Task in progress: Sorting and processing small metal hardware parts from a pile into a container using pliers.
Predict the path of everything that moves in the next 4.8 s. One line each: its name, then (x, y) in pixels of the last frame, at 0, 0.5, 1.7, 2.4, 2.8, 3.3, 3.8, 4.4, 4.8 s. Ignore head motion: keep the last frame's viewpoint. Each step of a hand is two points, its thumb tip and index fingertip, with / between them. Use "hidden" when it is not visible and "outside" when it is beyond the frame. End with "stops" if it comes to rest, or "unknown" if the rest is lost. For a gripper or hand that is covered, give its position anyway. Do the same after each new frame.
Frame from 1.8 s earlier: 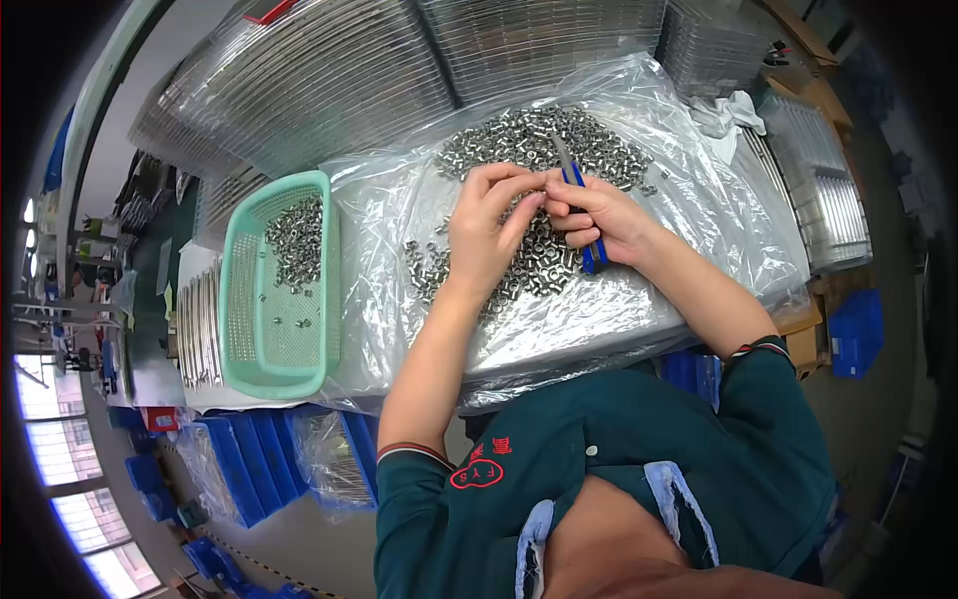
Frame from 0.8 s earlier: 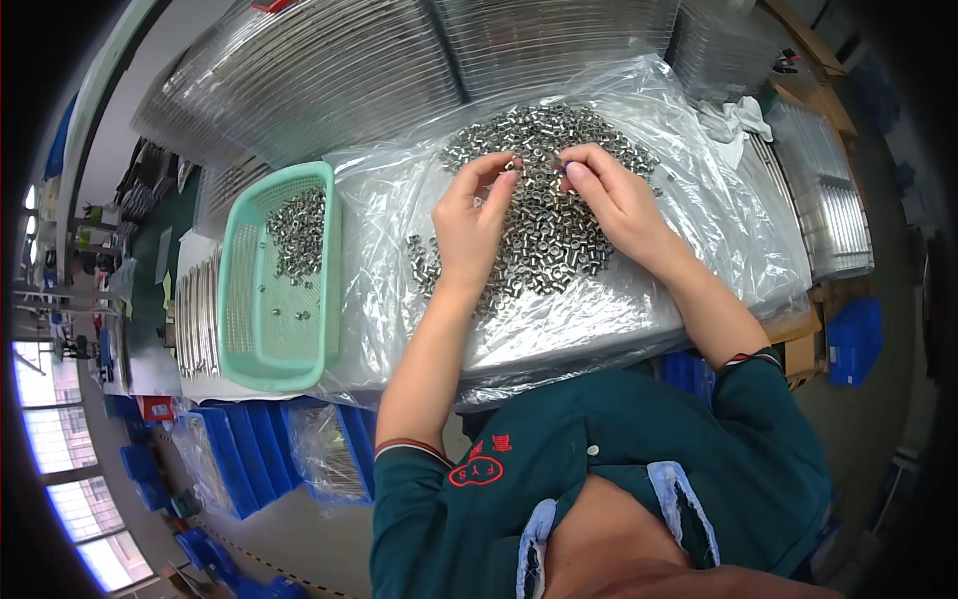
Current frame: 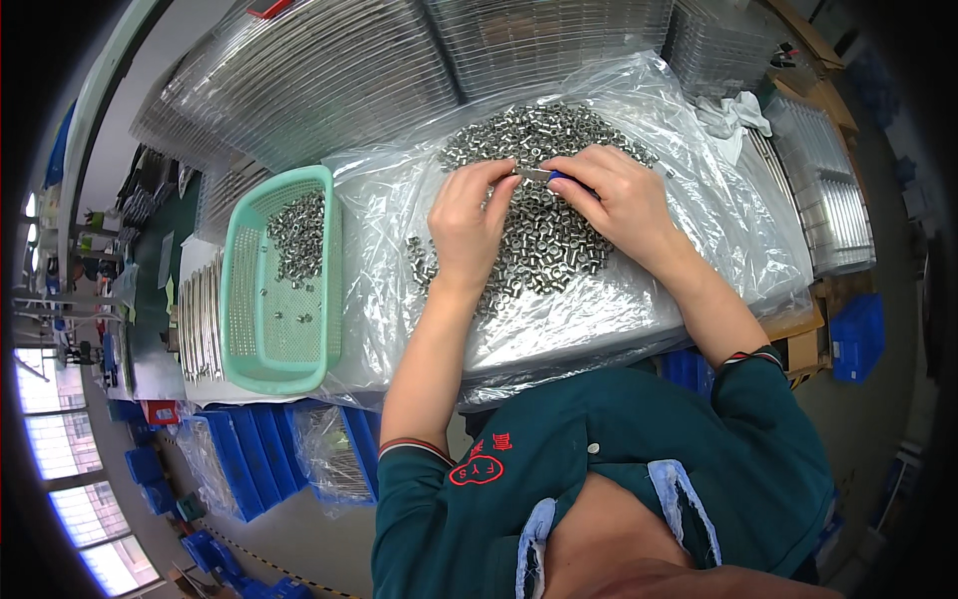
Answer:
blue utility knife: (572, 181) (592, 169) (586, 197) (590, 202) (587, 200) stops
small metal fitting: hidden hidden hidden hidden (484, 170) (542, 184) stops
left hand: (513, 177)/(507, 163) (504, 169)/(504, 152) (310, 181)/(343, 148) (476, 188)/(474, 181) (487, 180)/(481, 172) (541, 194)/(536, 178) (524, 188)/(520, 180) (546, 197)/(541, 178) (540, 191)/(537, 175)
right hand: (563, 184)/(557, 163) (584, 147)/(564, 147) (559, 173)/(536, 186) (558, 182)/(537, 180) (553, 183)/(534, 180) unknown

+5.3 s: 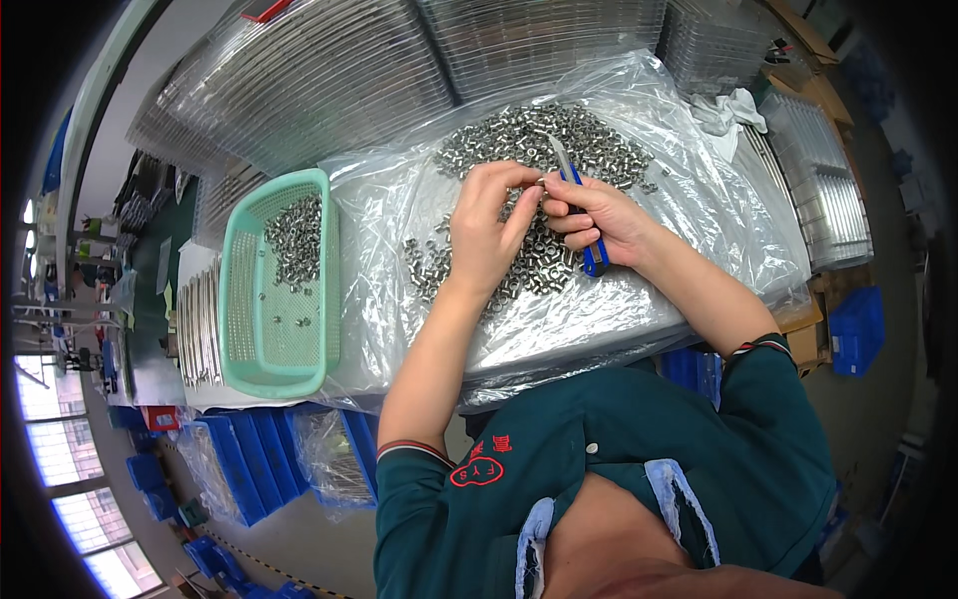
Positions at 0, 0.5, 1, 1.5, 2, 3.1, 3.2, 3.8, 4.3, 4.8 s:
small metal fitting: hidden hidden hidden hidden hidden hidden (463, 181) (526, 177) (535, 183) (542, 180)
left hand: (531, 190)/(531, 174) (532, 189)/(535, 169) (535, 189)/(535, 171) (534, 188)/(529, 168) (540, 190)/(533, 173) (464, 185)/(458, 173) (467, 186)/(458, 177) (520, 180)/(517, 166) (537, 194)/(533, 175) (531, 188)/(524, 175)
right hand: (550, 176)/(549, 191) (552, 177)/(554, 195) (550, 179)/(549, 192) (550, 177)/(547, 184) (552, 175)/(555, 189) (564, 160)/(537, 183) (563, 161)/(536, 183) (549, 177)/(535, 190) (549, 178)/(550, 192) (553, 170)/(539, 190)

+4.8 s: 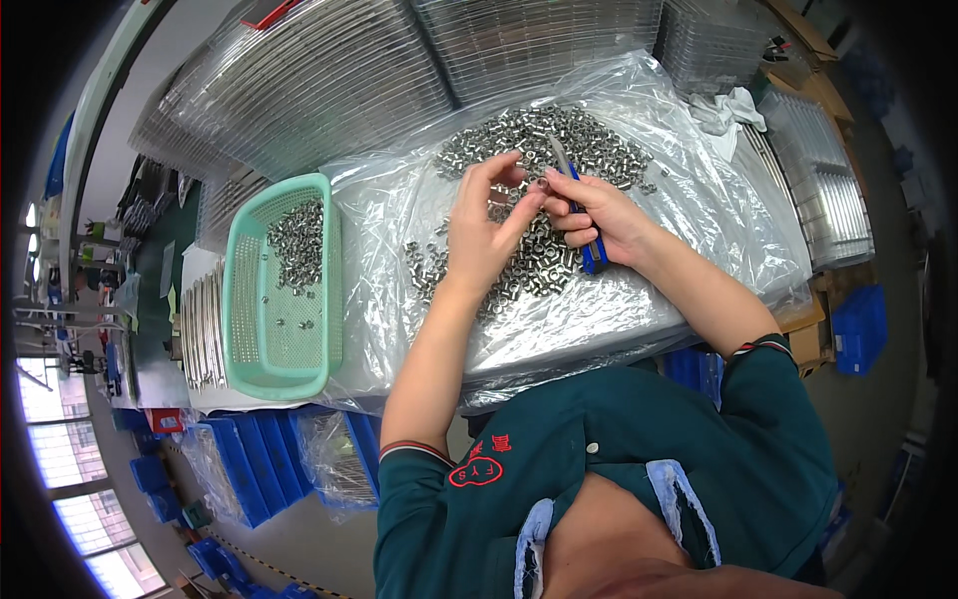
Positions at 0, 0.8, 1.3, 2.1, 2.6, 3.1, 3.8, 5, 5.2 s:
blue utility knife: (579, 205) (577, 207) (587, 191) (562, 182) (587, 167) (577, 203) stops
small metal fitting: (540, 183) (538, 184) (517, 169) (509, 172) (505, 168) (525, 177) (535, 183) stops
left hand: (529, 190)/(522, 177) (536, 194)/(530, 180) (514, 178)/(516, 160) (510, 182)/(504, 166) (497, 174)/(500, 160) (521, 186)/(516, 164) (530, 194)/(526, 174) stops
right hand: (551, 173)/(538, 193) (547, 178)/(551, 196) (567, 152)/(542, 167) (558, 187)/(550, 164) (566, 167)/(556, 147) (548, 178)/(531, 191) (546, 182)/(551, 198) (548, 181)/(535, 186) (548, 182)/(536, 187)

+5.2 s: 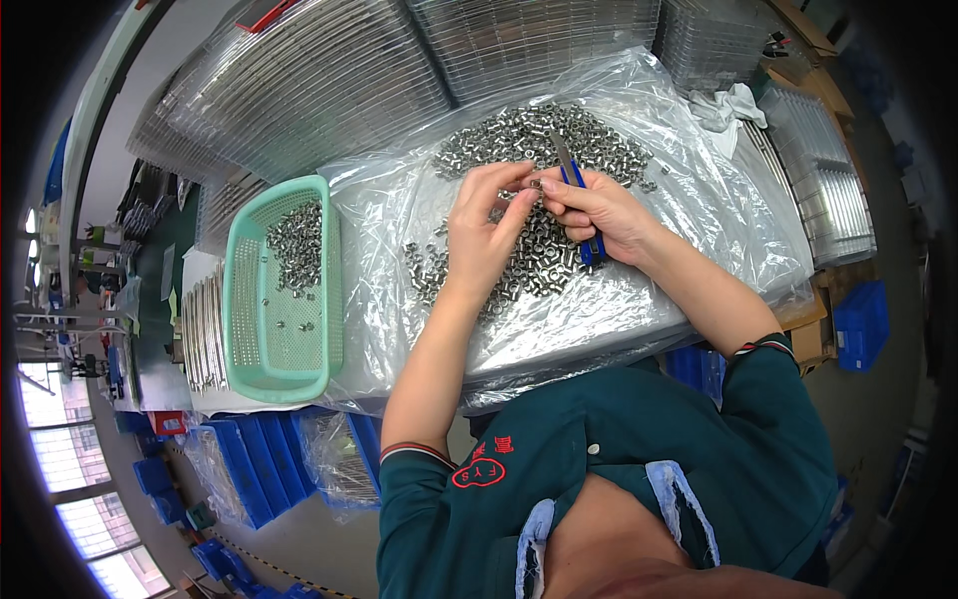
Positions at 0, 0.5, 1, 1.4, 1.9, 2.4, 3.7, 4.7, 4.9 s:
left hand: (531, 194)/(527, 169) (531, 194)/(530, 175) (515, 194)/(511, 192) (539, 198)/(532, 180) (536, 196)/(528, 175) (539, 199)/(531, 179) (441, 187)/(432, 183) (459, 193)/(454, 186) (463, 188)/(456, 178)
right hand: (547, 181)/(536, 187) (549, 179)/(543, 188) (551, 171)/(532, 190) (550, 176)/(550, 195) (550, 173)/(548, 191) (547, 177)/(541, 195) (559, 164)/(537, 177) stops

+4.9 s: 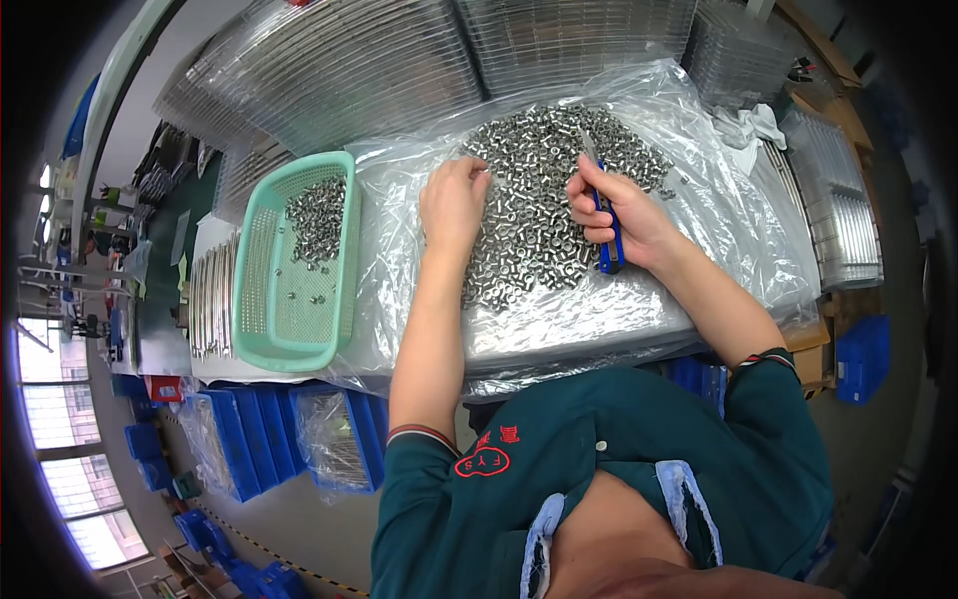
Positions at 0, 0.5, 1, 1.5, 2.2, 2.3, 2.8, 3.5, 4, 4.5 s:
small metal fitting: (484, 168) (555, 181) (565, 179) (559, 181) (562, 183) (558, 182) (560, 183) (507, 150) hidden hidden
left hand: (486, 178)/(481, 168) (551, 189)/(553, 174) (508, 165)/(512, 167) (556, 191)/(554, 172) (554, 191)/(555, 172) (553, 190)/(552, 166) (554, 192)/(552, 172) (510, 162)/(508, 150) (457, 148)/(458, 141) (490, 189)/(492, 176)
right hand: (586, 158)/(571, 189) (568, 179)/(568, 192) (575, 169)/(553, 188) (571, 178)/(571, 194) (570, 178)/(561, 186) (570, 179)/(557, 183) (570, 176)/(563, 187) (571, 175)/(547, 185) (582, 161)/(573, 183) unknown

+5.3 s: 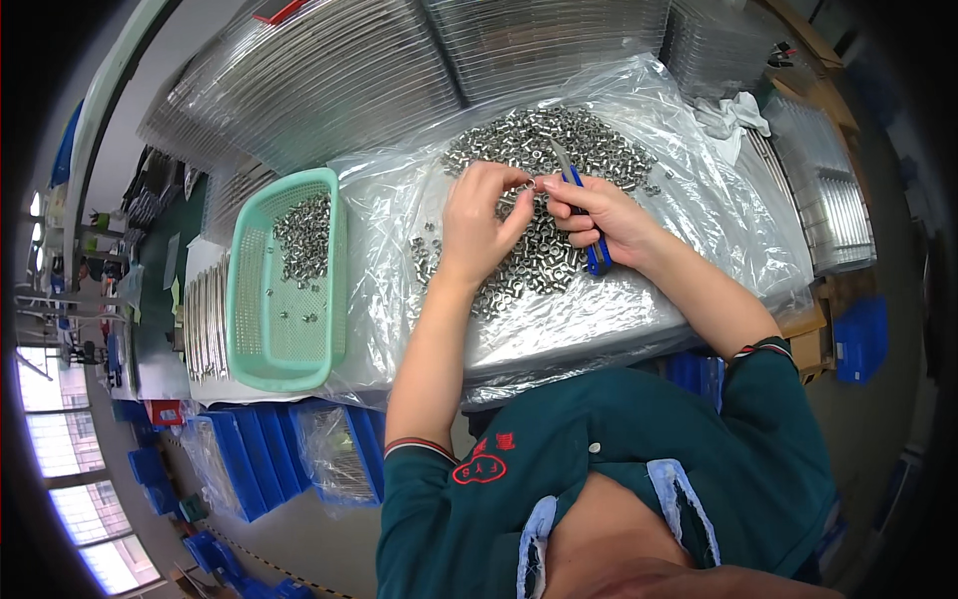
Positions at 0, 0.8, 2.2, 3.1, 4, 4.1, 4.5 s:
small metal fitting: (533, 184) (546, 182) (541, 185) (533, 177) (504, 172) hidden hidden
left hand: (522, 190)/(518, 178) (507, 177)/(502, 174) (540, 195)/(536, 174) (530, 187)/(526, 169) (498, 188)/(491, 176) (527, 191)/(525, 175) (541, 197)/(537, 180)

